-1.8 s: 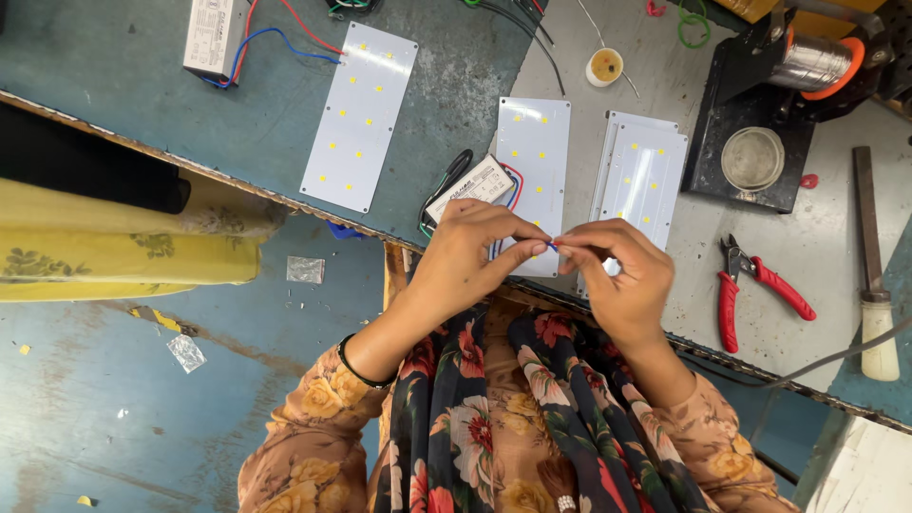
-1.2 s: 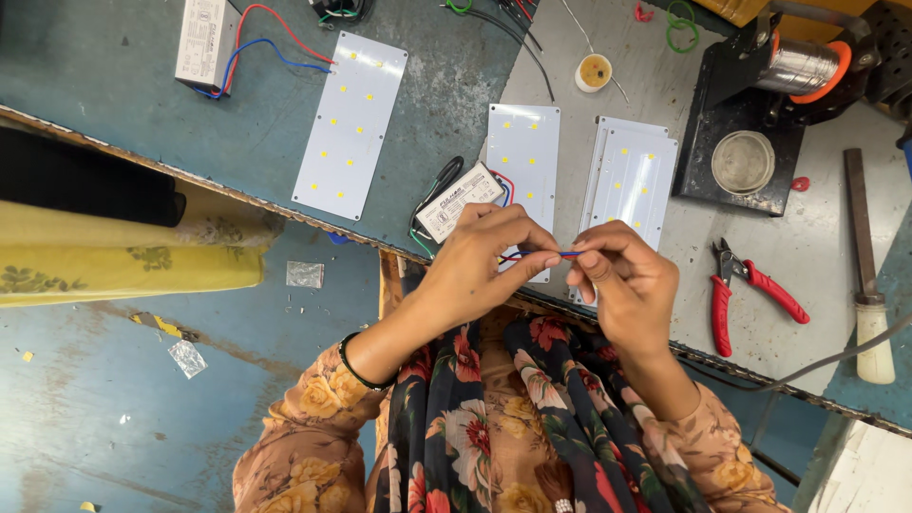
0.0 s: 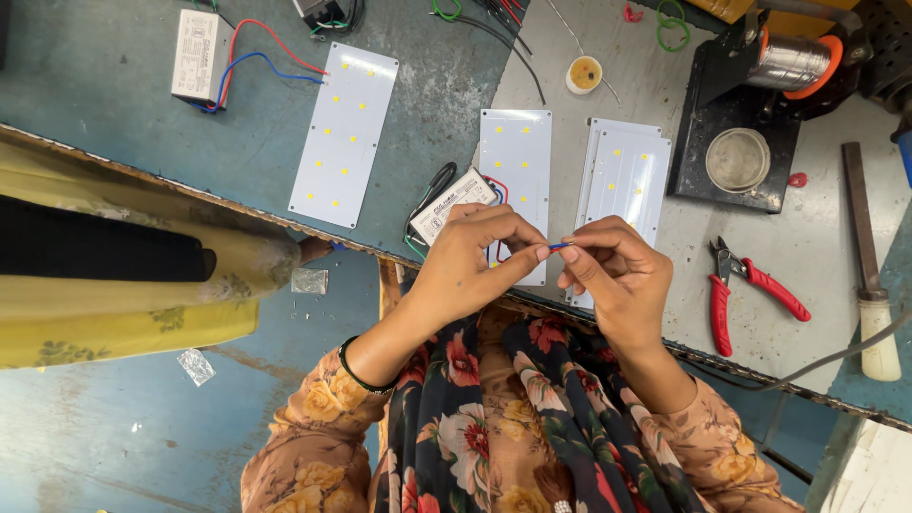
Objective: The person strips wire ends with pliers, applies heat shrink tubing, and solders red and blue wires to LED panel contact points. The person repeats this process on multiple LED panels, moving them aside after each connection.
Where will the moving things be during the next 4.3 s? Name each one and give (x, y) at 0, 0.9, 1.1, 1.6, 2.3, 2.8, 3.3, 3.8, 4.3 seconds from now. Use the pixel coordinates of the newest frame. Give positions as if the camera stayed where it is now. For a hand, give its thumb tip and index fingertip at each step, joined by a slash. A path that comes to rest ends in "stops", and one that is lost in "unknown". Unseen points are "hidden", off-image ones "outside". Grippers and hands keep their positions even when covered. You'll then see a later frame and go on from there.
white labelled LED driver with wires: (453, 204) (447, 194) (453, 184) (450, 183) (422, 207) stops
small round flux cup: (584, 74) (584, 74) (584, 74) (580, 59) (565, 194) (554, 204) (545, 199) (529, 208) (526, 208)
left hand: (542, 255)/(537, 254) (535, 207)/(533, 204) (528, 185)/(523, 184) (513, 181)/(511, 180) (537, 200)/(515, 202) (534, 199)/(518, 204) stops
right hand: (571, 251)/(568, 247) (590, 185)/(601, 167) (586, 107)/(621, 47) (568, 78)/(591, 42) (563, 206)/(571, 168) (559, 214)/(564, 177) (553, 214)/(565, 171) (547, 215)/(556, 176) (542, 218)/(555, 175)

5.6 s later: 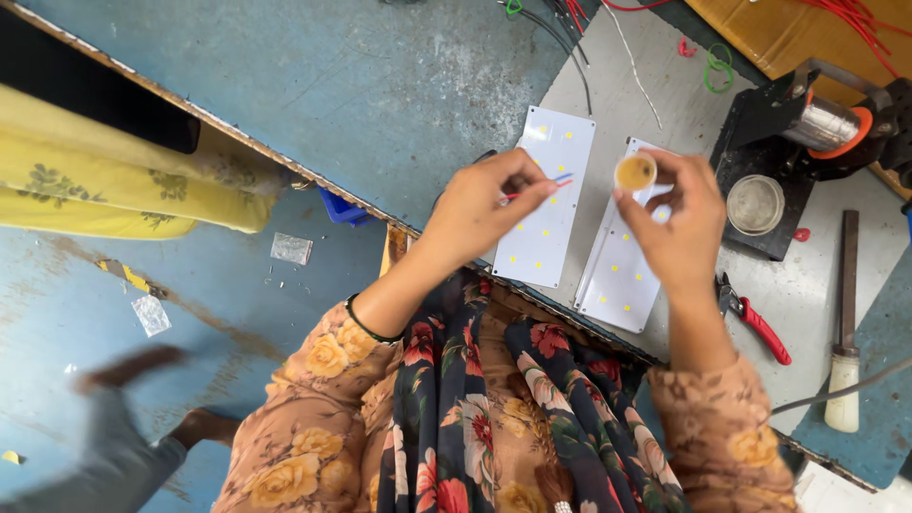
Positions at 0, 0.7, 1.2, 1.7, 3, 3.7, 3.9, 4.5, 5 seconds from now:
white labelled LED driver with wires: hidden (482, 147) (444, 98) (476, 107) (468, 94) (474, 103) (484, 101) (479, 105) (479, 105)
small round flux cup: (636, 172) (679, 86) (679, 86) (680, 74) (707, 13) stops
left hand: (552, 189)/(540, 186) (472, 155)/(462, 160) (468, 95)/(461, 90) (517, 147)/(517, 134) (538, 121)/(533, 108) (544, 145)/(543, 127) (537, 139)/(539, 102) outside outside
right hand: (619, 194)/(641, 156) (665, 194)/(702, 155) (765, 201)/(764, 206) (647, 99)/(671, 54) (720, 244)/(630, 182) (824, 251)/(821, 238) (716, 262)/(686, 264) (662, 333)/(688, 322) (776, 362)/(814, 352)

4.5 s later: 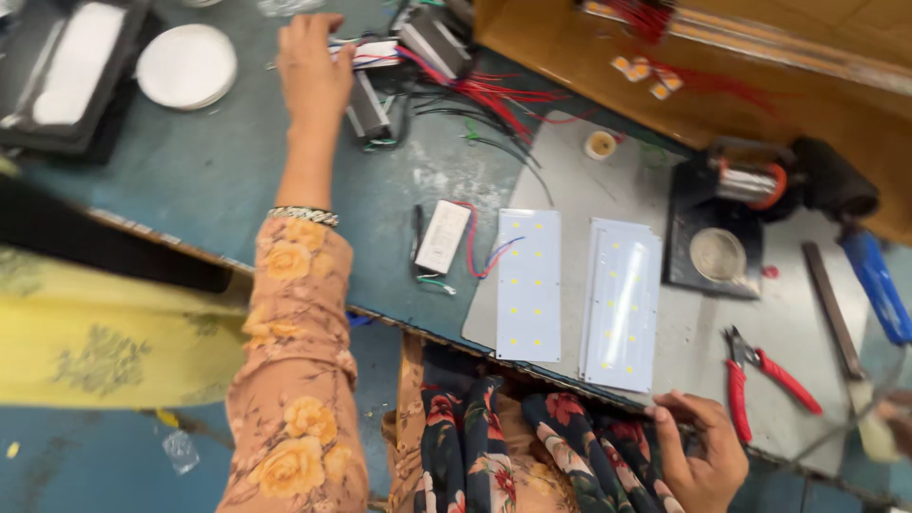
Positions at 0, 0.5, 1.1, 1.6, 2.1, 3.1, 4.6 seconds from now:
long white LED driver with wires: (369, 54) (374, 75) (366, 110) (378, 128) (376, 159) (372, 162) (382, 158)
red-handled cutting pliers: (750, 370) (750, 370) (760, 360) (740, 312) (516, 162) (538, 167) (530, 180)
left hand: (350, 53)/(339, 27) (350, 94)/(346, 94) (348, 122)/(346, 111) (422, 182)/(425, 176) (458, 202)/(452, 195) (469, 202)/(466, 203) (460, 202)/(457, 204)
right hand: (656, 404)/(675, 389) (770, 414)/(800, 398) (732, 377)/(781, 364) (685, 292)/(709, 280) (472, 189)/(482, 157) (490, 190)/(506, 164) (489, 202)/(504, 175)

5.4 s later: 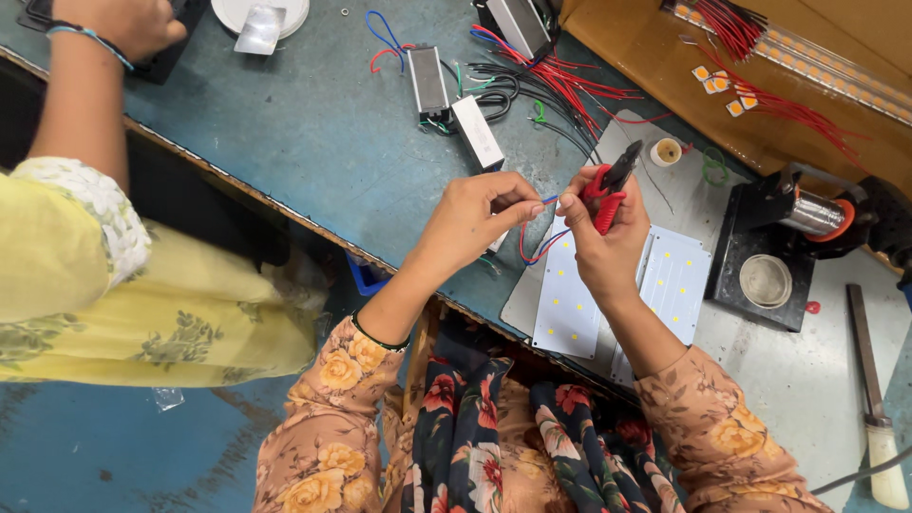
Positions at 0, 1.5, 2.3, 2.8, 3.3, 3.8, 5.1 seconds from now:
grey metal LED driver with wires: (428, 80) (428, 80) (428, 80) (428, 80) (428, 80) (428, 80) (390, 146)
red-handled cutting pliers: (608, 188) (591, 183) (565, 220) (565, 224) (591, 189) (633, 155) (592, 182)
left hand: (538, 206)/(533, 207) (541, 202)/(536, 197) (528, 191)/(530, 191) (528, 197)/(530, 200) (504, 213)/(508, 213) (380, 100)/(387, 103) (336, 134)/(347, 134)
right hand: (562, 196)/(583, 174) (557, 191)/(573, 174) (564, 241)/(556, 202) (566, 237)/(559, 211) (576, 213)/(569, 193) (641, 163)/(603, 136) (585, 196)/(561, 155)

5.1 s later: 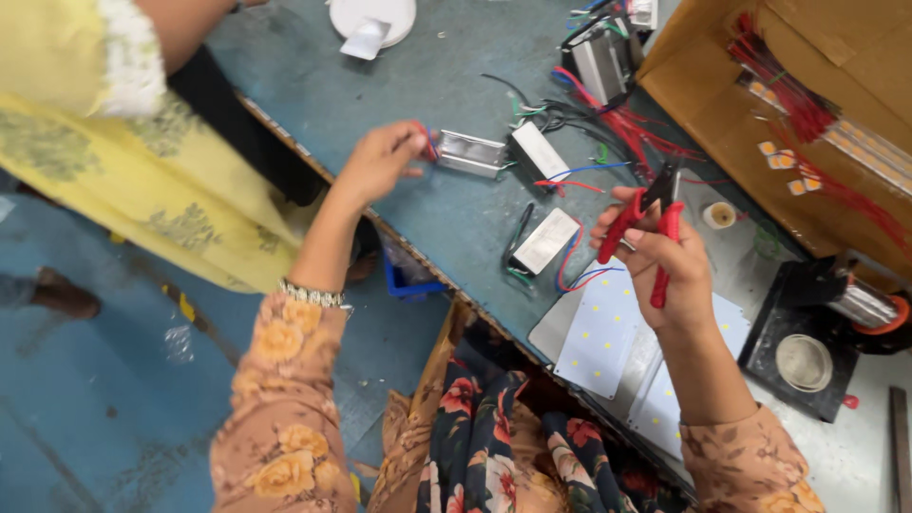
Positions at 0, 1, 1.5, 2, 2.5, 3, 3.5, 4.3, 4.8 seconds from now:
grey metal LED driver with wires: (469, 152) (464, 169) (471, 168) (503, 138) (514, 114) (588, 131) stops
red-handled cutting pliers: (651, 221) (632, 247) (650, 257) (880, 477) (845, 494) (823, 506) stops
blue-handled soldering iron: hidden hidden hidden outside outside outside outside (876, 323) (818, 301)
left hand: (420, 133)/(429, 136) (427, 209)/(447, 182) (418, 215)/(446, 198) (462, 139)/(466, 139) (491, 99)/(478, 91) (525, 174)/(523, 162) (578, 281)/(574, 274) (574, 278)/(569, 270) (566, 277)/(563, 270)
right hand: (641, 233)/(624, 193) (621, 264)/(606, 224) (639, 275)/(624, 236) (827, 472)/(841, 427) outside (794, 505)/outside (814, 460)/(830, 451) outside (766, 376)/(775, 378)

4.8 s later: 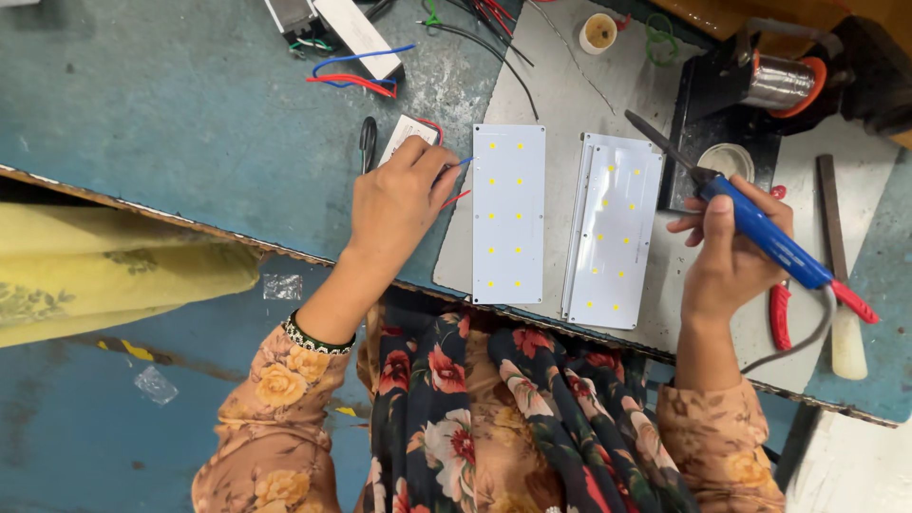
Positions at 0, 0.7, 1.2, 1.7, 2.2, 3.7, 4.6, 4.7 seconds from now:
white labelled LED driver with wires: (406, 144) (414, 150) (413, 153) (409, 162) stops
blue-handled soldering iron: (748, 218) (676, 191) (646, 197) (601, 208) (506, 177) (500, 175) (442, 192) (438, 188)
left hand: (458, 171)/(450, 164) (458, 179)/(453, 169) (457, 182)/(453, 172) (457, 186)/(454, 180) (454, 181)/(455, 173) (456, 191)/(455, 181) stops
right hand: (722, 194)/(734, 188) (690, 199)/(709, 189) (671, 202)/(690, 188) (719, 241)/(736, 202) (614, 248)/(632, 212) (592, 253)/(605, 218) (548, 255)/(561, 228) (553, 252)/(564, 226)

